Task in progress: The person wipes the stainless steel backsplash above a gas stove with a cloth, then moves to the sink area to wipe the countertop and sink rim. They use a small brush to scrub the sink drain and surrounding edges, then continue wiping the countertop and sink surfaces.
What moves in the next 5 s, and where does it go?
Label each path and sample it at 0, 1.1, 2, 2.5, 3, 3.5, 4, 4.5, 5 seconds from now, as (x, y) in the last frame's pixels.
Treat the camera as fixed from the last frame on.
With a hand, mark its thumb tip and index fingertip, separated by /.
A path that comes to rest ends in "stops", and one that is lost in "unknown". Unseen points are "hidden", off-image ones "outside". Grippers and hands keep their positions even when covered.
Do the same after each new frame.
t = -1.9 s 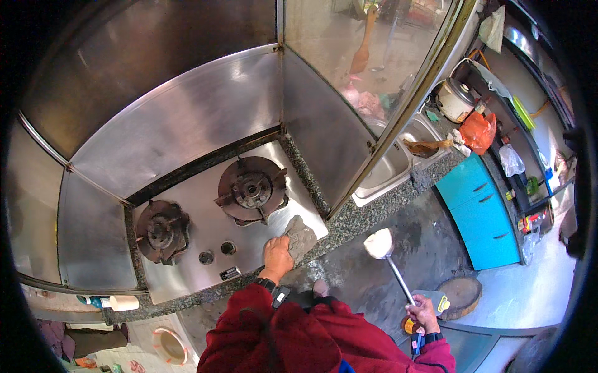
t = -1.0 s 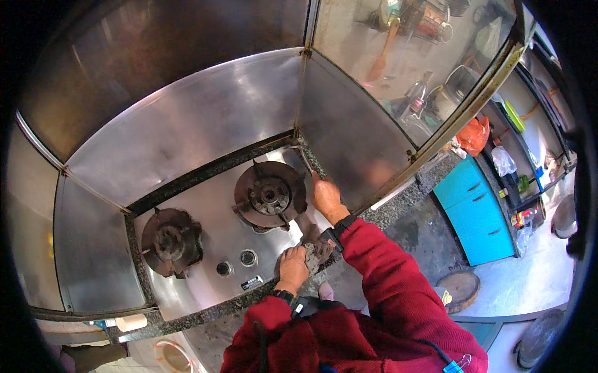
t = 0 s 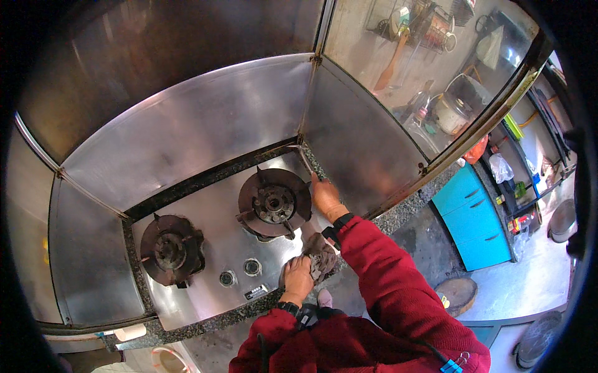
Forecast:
long-handled metal spatula: (306, 161) (300, 159) (303, 159) (303, 165) (307, 166) (310, 172) stops
right hand: (314, 194)/(314, 175) (312, 185)/(310, 170) (313, 180)/(311, 172) (312, 194)/(312, 179) (310, 196)/(312, 178) (310, 199)/(314, 185) (316, 210)/(319, 190) (317, 208)/(322, 188) (309, 201)/(313, 181)

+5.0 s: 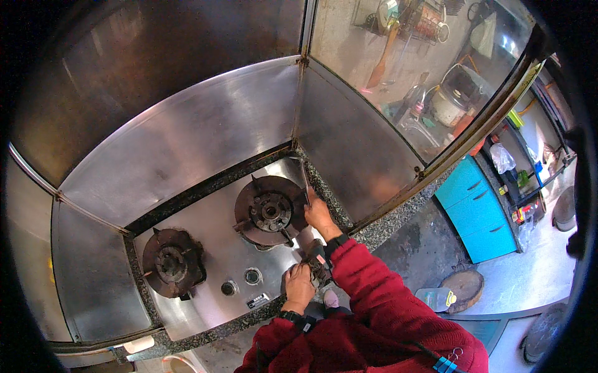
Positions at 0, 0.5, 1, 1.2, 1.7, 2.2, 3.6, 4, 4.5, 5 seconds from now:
gray cleaning cloth: (317, 269) (318, 267) (319, 262) (320, 260) (334, 234) (249, 162) (256, 160) (313, 240) (321, 239) (315, 265)
long-handled metal spatula: (306, 178) (301, 169) (329, 221) (362, 265) (438, 278) (435, 287) (441, 250) (439, 227) (388, 182) (345, 162)
left hand: (308, 280)/(307, 268) (309, 280)/(308, 268) (309, 275)/(309, 264) (313, 273)/(309, 258) (334, 242)/(327, 224) (265, 171)/(264, 149) (272, 164)/(264, 153) (321, 243)/(306, 236) (335, 239)/(321, 226) (315, 260)/(303, 253)
right hand: (307, 206)/(310, 186) (307, 198)/(308, 179) (353, 264)/(357, 249) (390, 304)/(393, 294) (434, 317)/(436, 315) (426, 322)/(428, 320) (440, 284)/(440, 283) (449, 259)/(448, 254) (404, 210)/(404, 195) (364, 185)/(358, 170)

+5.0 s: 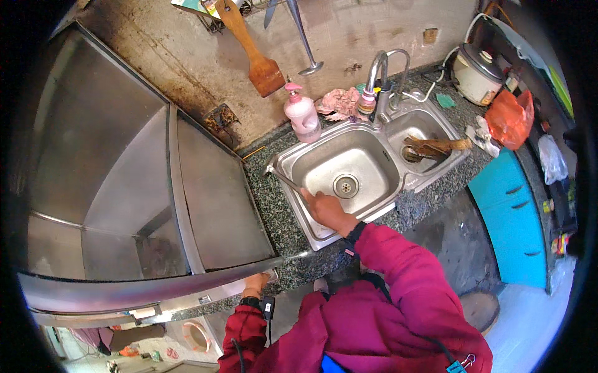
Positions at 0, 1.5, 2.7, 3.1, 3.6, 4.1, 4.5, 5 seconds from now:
long-handled metal spatula: (285, 180) (264, 178) (263, 177) (265, 185) (263, 184) (271, 178) (266, 177) (264, 175)
left hand: (269, 272)/(261, 263) (273, 277)/(269, 273) (273, 269)/(268, 262) (272, 272)/(269, 266) (272, 274)/(270, 271) (272, 271)/(269, 264) (273, 268)/(271, 262) (276, 265)/(274, 260)
right hand: (313, 205)/(303, 189) (287, 212)/(280, 192) (285, 203)/(280, 188) (293, 215)/(282, 195) (291, 216)/(281, 198) (295, 212)/(287, 192) (281, 213)/(279, 194) (275, 208)/(278, 192)

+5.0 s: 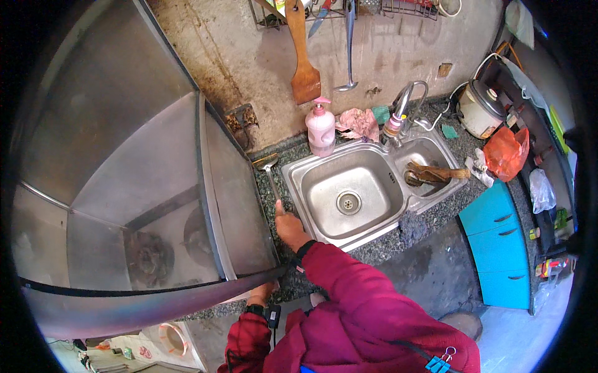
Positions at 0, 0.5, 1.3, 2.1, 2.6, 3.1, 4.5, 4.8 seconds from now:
gray cleaning cloth: hidden hidden hidden hidden hidden hidden (289, 244) (295, 256)
long-handled metal spatula: (272, 183) (279, 185) (279, 186) (298, 172) (299, 176) (293, 169) (365, 185) (360, 191)
left hand: (275, 274)/(272, 269) (275, 275)/(272, 270) (267, 281)/(263, 274) (266, 283)/(262, 279) (267, 280)/(262, 277) (270, 279)/(264, 274) (301, 256)/(282, 248) (305, 262)/(286, 255)
right hand: (280, 217)/(283, 201) (297, 223)/(291, 200) (310, 213)/(299, 195) (329, 186)/(316, 174) (332, 190)/(319, 177) (326, 181)/(314, 171) (405, 204)/(395, 189) (402, 207)/(391, 194)

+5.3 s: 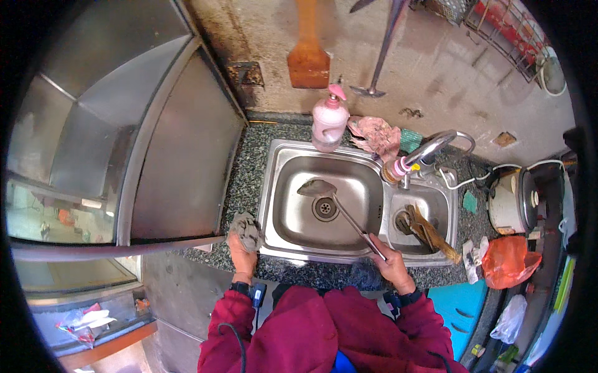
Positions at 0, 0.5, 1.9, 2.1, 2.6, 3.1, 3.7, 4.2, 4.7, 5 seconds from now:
gray cleaning cloth: (245, 230) (257, 180) (245, 241) (244, 240) (244, 234) (247, 225) (249, 222) (253, 181) (240, 225) (243, 222)
long-handled metal spatula: (344, 213) (350, 228) (360, 217) (360, 216) (360, 217) (360, 216) (359, 213) stops
left hand: (252, 238)/(242, 224) (261, 192)/(252, 177) (251, 250)/(239, 238) (250, 251)/(234, 239) (249, 245)/(235, 232) (254, 236)/(241, 221) (254, 233)/(242, 216) (254, 198)/(244, 180) (241, 235)/(228, 222) (250, 232)/(234, 219)
right hand: (372, 256)/(371, 236) (379, 270)/(384, 261) (377, 247)/(381, 241) (375, 246)/(379, 242) (377, 249)/(379, 235) (381, 251)/(385, 235) (377, 255)/(381, 235) (383, 258)/(389, 242) (419, 236)/(421, 235) (422, 236)/(423, 234)

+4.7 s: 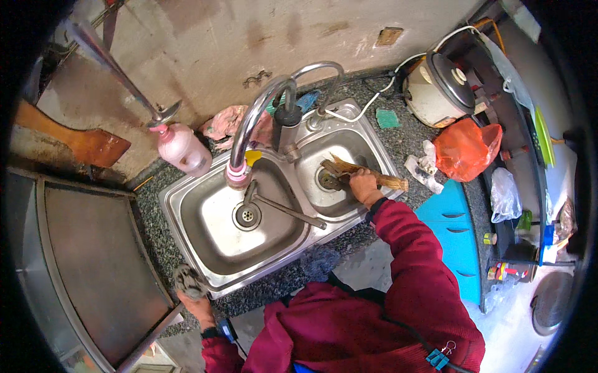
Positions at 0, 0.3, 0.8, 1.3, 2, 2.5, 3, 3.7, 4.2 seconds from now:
small flat paintbrush: (344, 174) (346, 174) (336, 214) (184, 197) (173, 187) (166, 184) stops
left hand: (197, 288)/(179, 285) (201, 282)/(181, 279) (204, 279)/(187, 276) (203, 277)/(185, 273) (208, 277)/(188, 272) stops
right hand: (356, 181)/(357, 178) (358, 178)/(359, 175) (362, 226)/(358, 217) (199, 210)/(200, 202) (182, 200)/(185, 193) (186, 193)/(184, 182) (185, 186)/(185, 183) (182, 186)/(178, 177) (181, 185)/(181, 180)

